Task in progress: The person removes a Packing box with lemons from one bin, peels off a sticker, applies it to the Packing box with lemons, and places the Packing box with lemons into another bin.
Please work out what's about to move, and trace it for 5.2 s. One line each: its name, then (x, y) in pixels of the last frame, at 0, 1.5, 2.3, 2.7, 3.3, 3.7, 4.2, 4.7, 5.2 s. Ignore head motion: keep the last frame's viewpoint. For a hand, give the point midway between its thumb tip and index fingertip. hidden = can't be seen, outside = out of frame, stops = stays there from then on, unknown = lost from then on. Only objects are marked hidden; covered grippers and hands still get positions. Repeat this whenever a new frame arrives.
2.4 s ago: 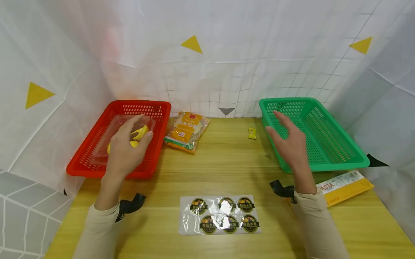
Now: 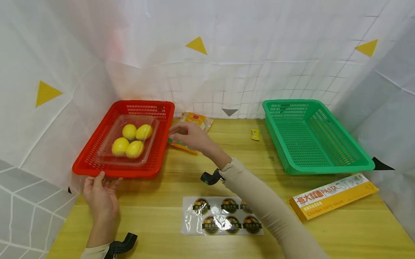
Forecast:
clear plastic box of lemons: (130, 139) (130, 139) (129, 138) (130, 138) (129, 137) (128, 136) (125, 134) (121, 132) (120, 129)
right hand: (174, 134) (144, 132) (148, 134) (148, 139) (153, 136) (153, 136) (151, 132) (150, 130) (148, 127)

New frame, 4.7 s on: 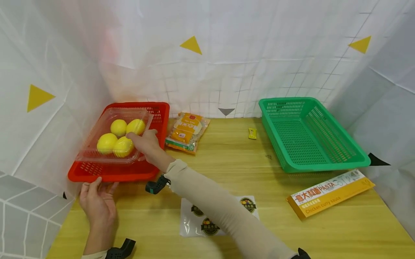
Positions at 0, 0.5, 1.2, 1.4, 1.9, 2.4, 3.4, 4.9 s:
clear plastic box of lemons: (117, 135) (115, 132) (115, 129) (114, 129) (112, 128) (112, 127) (119, 127) (132, 126)
right hand: (146, 131) (144, 129) (143, 126) (142, 126) (139, 127) (140, 129) (149, 127) (166, 125)

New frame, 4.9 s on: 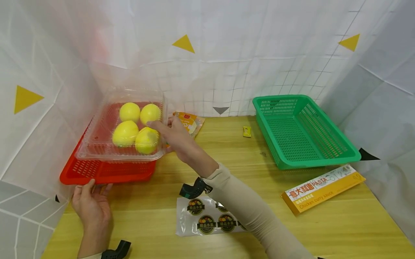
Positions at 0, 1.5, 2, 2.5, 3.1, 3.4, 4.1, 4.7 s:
clear plastic box of lemons: (124, 127) (138, 131) (145, 132) (153, 132) (159, 135) (163, 137) (170, 140) (177, 142)
right hand: (159, 125) (173, 130) (178, 131) (185, 131) (190, 134) (193, 136) (198, 139) (204, 141)

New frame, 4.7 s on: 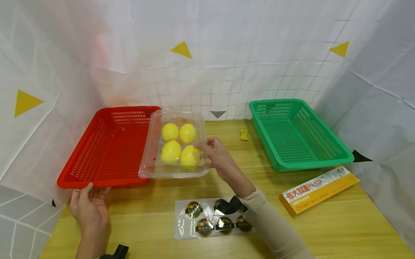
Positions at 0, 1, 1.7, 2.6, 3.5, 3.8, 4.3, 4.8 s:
clear plastic box of lemons: (176, 145) (189, 147) (198, 151) (206, 154) (210, 158) stops
right hand: (202, 143) (216, 146) (223, 151) (229, 156) (233, 159) stops

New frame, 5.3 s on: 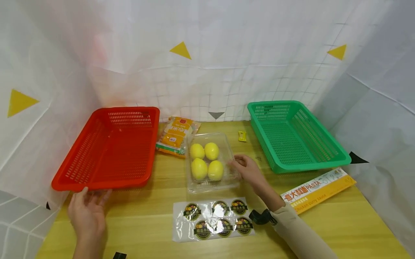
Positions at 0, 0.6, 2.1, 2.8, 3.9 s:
left hand: (91, 185) (147, 195) (180, 155) (179, 163) (184, 172)
right hand: (235, 159) (236, 168) (243, 153) (247, 155) (241, 144)

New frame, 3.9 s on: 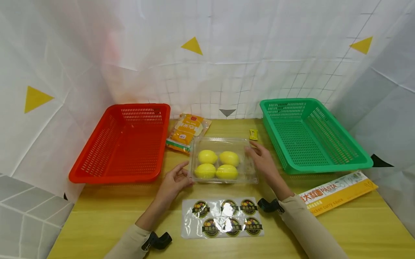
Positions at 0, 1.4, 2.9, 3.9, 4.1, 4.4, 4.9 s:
round black and gold sticker: (201, 209) (201, 209) (204, 208) (209, 197) (210, 197) (210, 195) (214, 184)
left hand: (194, 170) (202, 202) (209, 204) (207, 202) (207, 202) (208, 199) (211, 188)
right hand: (253, 144) (246, 196) (214, 211) (221, 199) (222, 199) (222, 197) (225, 187)

